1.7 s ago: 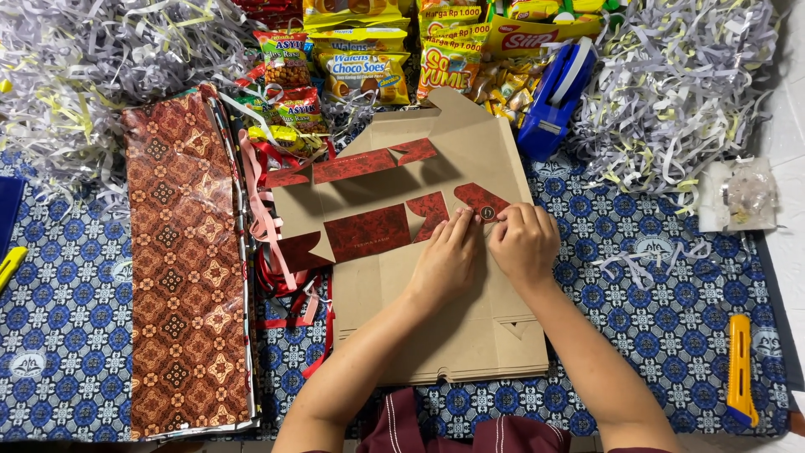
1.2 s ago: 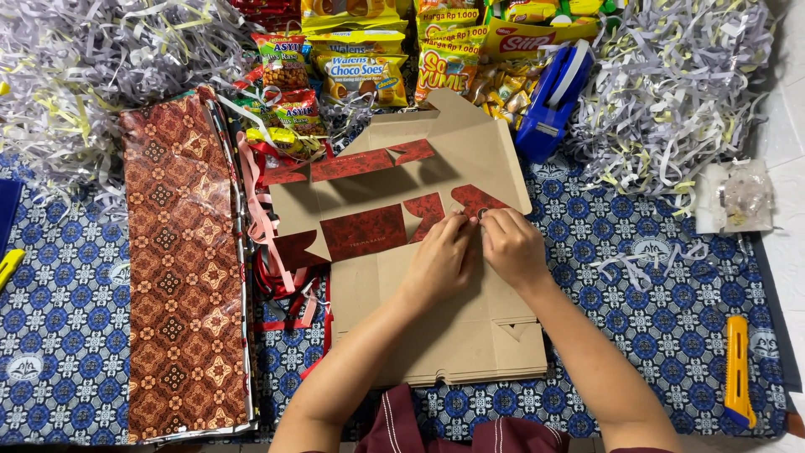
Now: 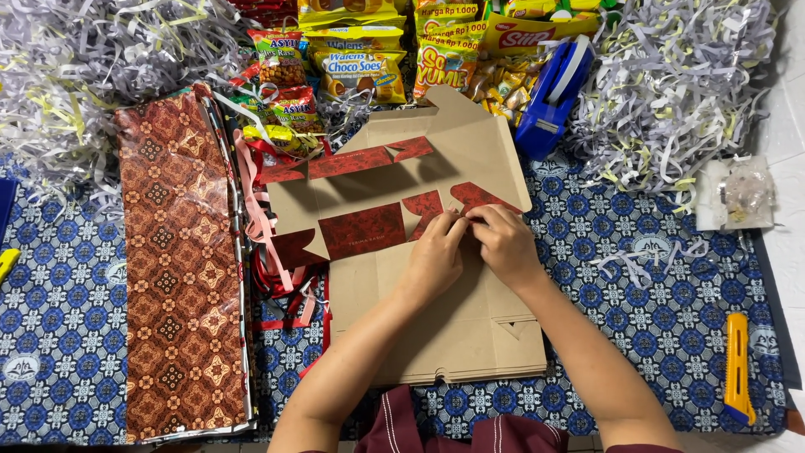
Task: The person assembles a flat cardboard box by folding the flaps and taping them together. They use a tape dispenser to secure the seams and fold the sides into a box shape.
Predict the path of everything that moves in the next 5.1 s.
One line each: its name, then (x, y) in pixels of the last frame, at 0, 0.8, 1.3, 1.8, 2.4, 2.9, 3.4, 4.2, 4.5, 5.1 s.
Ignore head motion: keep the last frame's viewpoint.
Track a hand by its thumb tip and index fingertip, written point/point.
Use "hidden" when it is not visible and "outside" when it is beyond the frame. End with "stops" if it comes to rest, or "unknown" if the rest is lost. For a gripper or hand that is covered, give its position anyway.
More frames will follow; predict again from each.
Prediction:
left hand: (455, 244)/(468, 222) (462, 245)/(470, 224) (460, 244)/(477, 223) (462, 244)/(482, 225) (460, 241)/(476, 222) (451, 202)/(432, 162) (452, 204)/(433, 174) stops
right hand: (486, 226)/(476, 232) (491, 221)/(480, 227) (501, 218)/(486, 224) (500, 220)/(494, 221) (502, 220)/(498, 218) (506, 220)/(498, 220) (479, 176)/(470, 146) (465, 150)/(463, 139) (463, 153)/(458, 141) (454, 156)/(442, 142)

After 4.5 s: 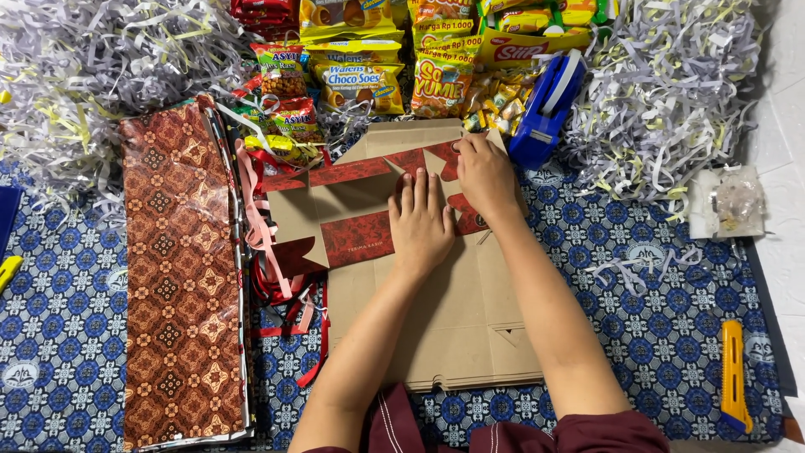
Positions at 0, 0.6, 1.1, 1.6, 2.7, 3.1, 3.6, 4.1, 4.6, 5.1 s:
left hand: (450, 210)/(433, 176) (449, 210)/(433, 176) (449, 208)/(433, 176) (446, 212)/(431, 176) (446, 213)/(432, 176) (447, 211)/(434, 176) (446, 213)/(433, 176) (447, 211)/(433, 176) (449, 209)/(432, 177) (445, 217)/(437, 216)
right hand: (461, 158)/(456, 146) (452, 160)/(440, 146) (450, 161)/(434, 150) (442, 166)/(428, 151) (452, 161)/(452, 142) (457, 161)/(462, 137) (456, 161)/(462, 135) (458, 160)/(463, 136) (454, 160)/(454, 144) (448, 166)/(451, 149)

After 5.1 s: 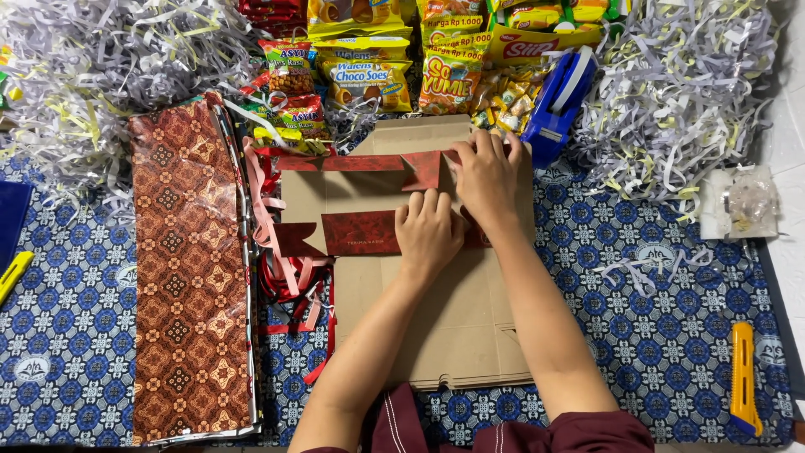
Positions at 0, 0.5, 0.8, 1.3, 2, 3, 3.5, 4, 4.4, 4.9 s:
red patterned cardboard box blank: (405, 198) (393, 176) (430, 134) (426, 135) (421, 136) (430, 128) (425, 126) (424, 128) (425, 123) (426, 121)
left hand: (450, 218)/(443, 217) (455, 224)/(459, 214) (438, 211)/(444, 196) (412, 206)/(424, 186) (379, 199)/(384, 196) (443, 237)/(436, 234) (437, 227)/(437, 232) (453, 242)/(442, 229) (442, 249)/(440, 225) (435, 226)/(438, 222)
right hand: (454, 167)/(457, 149) (494, 180)/(491, 163) (493, 169)/(508, 159) (480, 181)/(479, 162) (474, 208)/(467, 196) (451, 233)/(455, 227) (451, 226)/(457, 226) (450, 228)/(456, 230) (456, 231)/(457, 230) (464, 224)/(462, 219)

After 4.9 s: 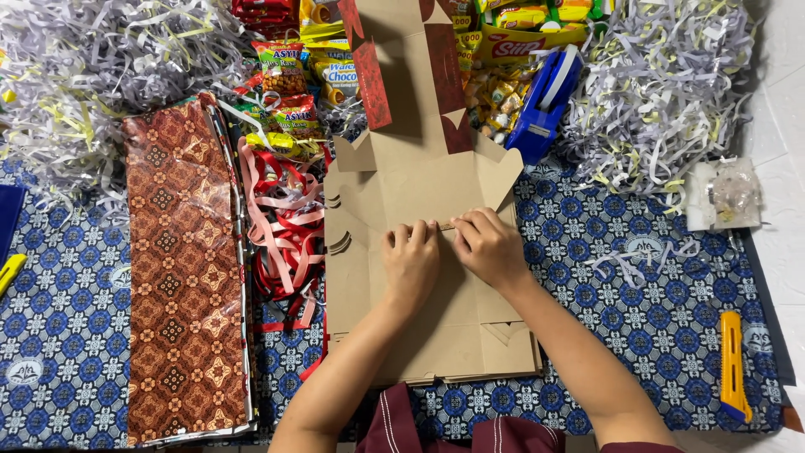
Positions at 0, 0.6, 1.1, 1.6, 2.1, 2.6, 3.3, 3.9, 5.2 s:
red patterned cardboard box blank: (419, 127) (419, 128) (421, 127) (420, 127) (418, 126) (417, 127) (415, 131) (409, 154) (430, 130)
left hand: (429, 231)/(432, 227) (425, 237)/(429, 228) (428, 231)/(430, 228) (425, 232)/(429, 230) (414, 233)/(429, 227) (416, 232)/(419, 235) (426, 232)/(423, 236) (422, 225)/(414, 236) (400, 143)/(406, 133)
right hand: (458, 229)/(456, 224) (461, 230)/(459, 225) (469, 228)/(466, 225) (462, 225)/(460, 226) (453, 229)/(442, 234) (463, 226)/(450, 232) (455, 212)/(444, 210) (466, 181)/(466, 173) (461, 153)/(460, 130)

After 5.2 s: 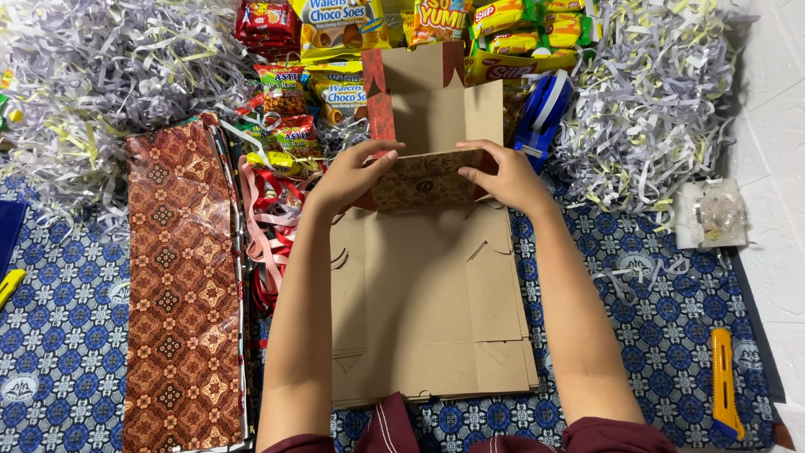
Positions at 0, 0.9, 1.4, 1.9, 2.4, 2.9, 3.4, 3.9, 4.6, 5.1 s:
red patterned cardboard box blank: (428, 141) (414, 157) (417, 159) (418, 160) (419, 161) (418, 162) (418, 166) (420, 166) (416, 162) (416, 161)
left hand: (399, 153)/(404, 144) (341, 228)/(354, 173) (429, 221)/(424, 187) (429, 223)/(424, 188) (428, 225)/(423, 191) (429, 225)/(423, 190) (428, 228)/(422, 190) (422, 220)/(415, 183) (413, 230)/(404, 207) (399, 239)/(401, 203)
right hand: (457, 163)/(456, 141) (447, 181)/(458, 151) (468, 191)/(475, 159) (481, 182)/(475, 163) (448, 202)/(441, 176) (433, 174)/(431, 165) (431, 171)/(432, 173) (426, 198)/(423, 178) (416, 223)/(415, 193) (412, 222)/(414, 191)

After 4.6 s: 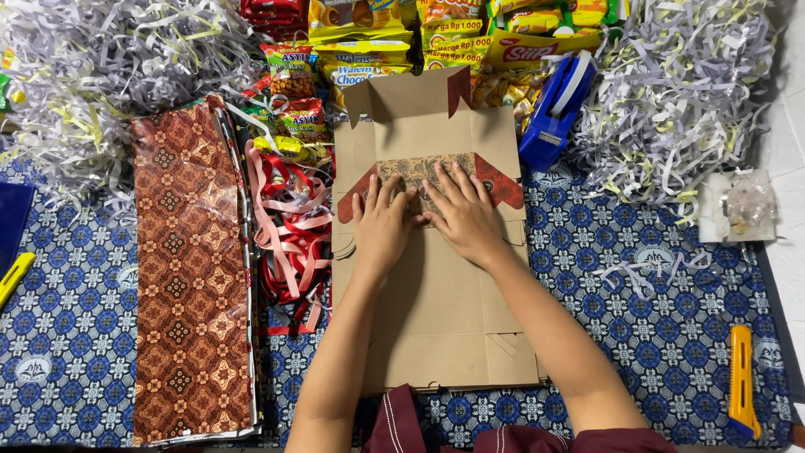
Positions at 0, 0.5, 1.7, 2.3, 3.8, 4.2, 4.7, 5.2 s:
left hand: (421, 221)/(412, 197) (407, 230)/(409, 192) (426, 224)/(399, 180) (424, 224)/(400, 180) (420, 223)/(407, 200) (421, 224)/(409, 200) (410, 221)/(410, 198) (401, 222)/(405, 193)
right hand: (425, 213)/(424, 183) (421, 213)/(423, 180) (421, 217)/(422, 181) (426, 222)/(425, 183) (459, 220)/(443, 184) (468, 224)/(442, 192) (468, 221)/(443, 193) (448, 215)/(443, 196)

